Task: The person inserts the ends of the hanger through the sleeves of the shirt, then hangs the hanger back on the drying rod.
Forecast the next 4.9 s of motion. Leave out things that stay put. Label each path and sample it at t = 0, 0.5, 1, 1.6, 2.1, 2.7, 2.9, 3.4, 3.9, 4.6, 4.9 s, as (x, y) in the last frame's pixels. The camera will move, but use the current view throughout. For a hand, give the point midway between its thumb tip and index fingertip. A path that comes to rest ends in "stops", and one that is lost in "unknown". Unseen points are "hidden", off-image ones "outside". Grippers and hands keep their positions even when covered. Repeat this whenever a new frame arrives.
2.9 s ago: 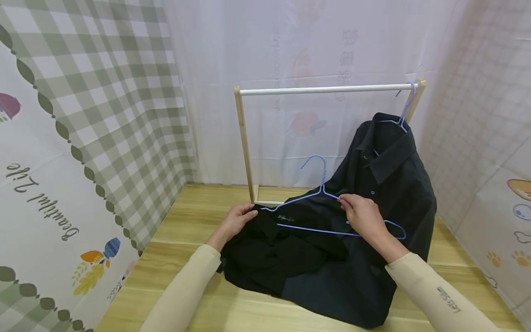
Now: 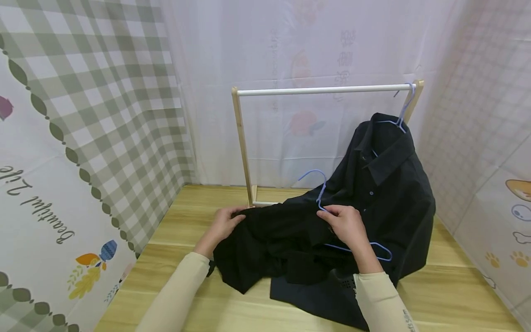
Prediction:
blue wire hanger: (320, 207) (331, 203) (333, 204) (338, 203) (338, 205) (339, 204) (341, 203) (333, 204) (329, 205) (315, 209) (315, 207)
black shirt with white buttons: (278, 243) (282, 235) (284, 235) (283, 233) (284, 233) (282, 232) (283, 232) (283, 235) (282, 235) (281, 241) (281, 241)
left hand: (251, 215) (241, 238) (224, 221) (197, 209) (182, 238) (154, 205) (153, 201) (176, 226) (214, 218) (287, 209) (282, 216)
right hand: (325, 212) (335, 207) (337, 208) (344, 206) (343, 208) (345, 207) (346, 207) (338, 210) (334, 210) (320, 213) (320, 211)

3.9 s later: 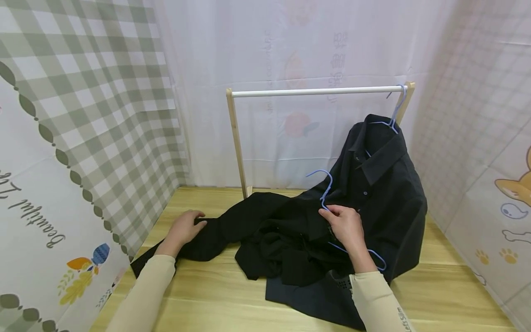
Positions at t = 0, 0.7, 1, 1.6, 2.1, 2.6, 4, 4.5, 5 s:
blue wire hanger: (324, 206) (309, 209) (310, 208) (289, 206) (267, 196) (259, 193) (246, 200) stops
left hand: (209, 220) (282, 210) (277, 217) (285, 211) (266, 206) (260, 205) (245, 209) stops
right hand: (329, 210) (315, 213) (315, 212) (297, 210) (314, 206) (319, 218) (330, 218) (331, 211) (328, 212)

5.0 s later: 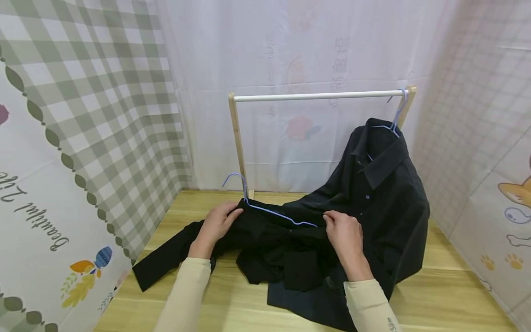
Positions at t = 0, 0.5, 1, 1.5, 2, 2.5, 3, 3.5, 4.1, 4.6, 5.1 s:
blue wire hanger: (248, 204) (266, 199) (251, 199) (263, 205) (290, 194) (294, 193) (287, 197) (275, 200) (252, 186) (255, 187) (266, 196)
left hand: (248, 210) (267, 208) (256, 207) (263, 214) (242, 209) (216, 204) (225, 197) (253, 210) (233, 196) (235, 197) (245, 204)
right hand: (331, 216) (299, 221) (310, 212) (309, 226) (330, 216) (334, 216) (326, 220) (317, 218) (338, 214) (350, 211) (318, 215)

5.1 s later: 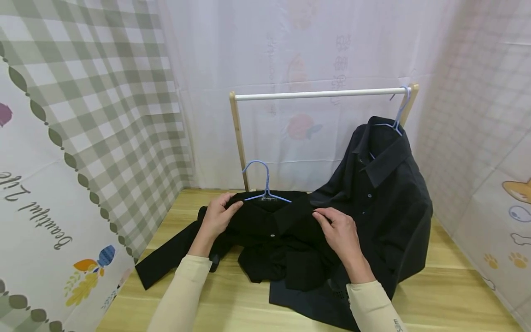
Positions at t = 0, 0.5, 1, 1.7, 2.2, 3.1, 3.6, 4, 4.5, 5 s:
blue wire hanger: (267, 195) (265, 190) (269, 195) (286, 191) (309, 184) (330, 172) (332, 168) stops
black shirt with white buttons: (270, 237) (270, 236) (271, 238) (278, 237) (286, 231) (290, 224) stops
left hand: (246, 203) (245, 198) (250, 202) (228, 205) (215, 224) (198, 246) (175, 201) (205, 210) (287, 246) (293, 261)
right hand: (320, 214) (324, 214) (326, 222) (342, 226) (358, 229) (365, 221) stops

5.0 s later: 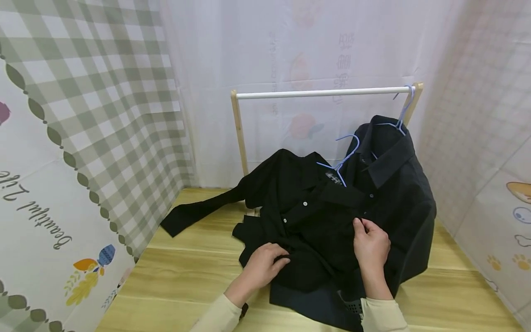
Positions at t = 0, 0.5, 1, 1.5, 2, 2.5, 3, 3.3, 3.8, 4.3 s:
blue wire hanger: (337, 171) (339, 170) (340, 169) (339, 169) (340, 170) (348, 170) (356, 169) (352, 169) (353, 170) (358, 169)
black shirt with white buttons: (290, 220) (290, 222) (288, 226) (287, 233) (287, 233) (289, 231) (285, 229) stops
left hand: (294, 262) (214, 252) (162, 258) (186, 262) (240, 224) (234, 217) (181, 213) (212, 226) (219, 251) (180, 220)
right hand: (365, 220) (365, 220) (366, 220) (366, 220) (366, 221) (373, 221) (378, 222) (376, 221) (377, 221) (380, 222)

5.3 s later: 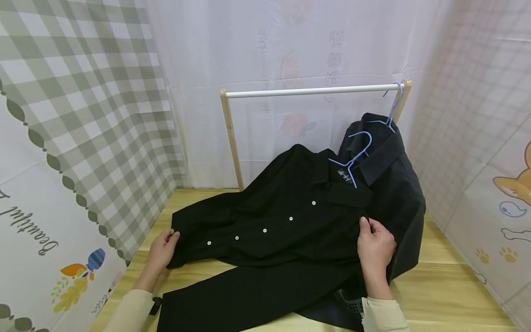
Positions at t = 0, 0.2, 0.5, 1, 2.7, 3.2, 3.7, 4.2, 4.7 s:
left hand: (179, 239) (163, 225) (160, 226) (175, 268) (167, 281) (181, 225) (187, 228) (164, 225) (189, 220)

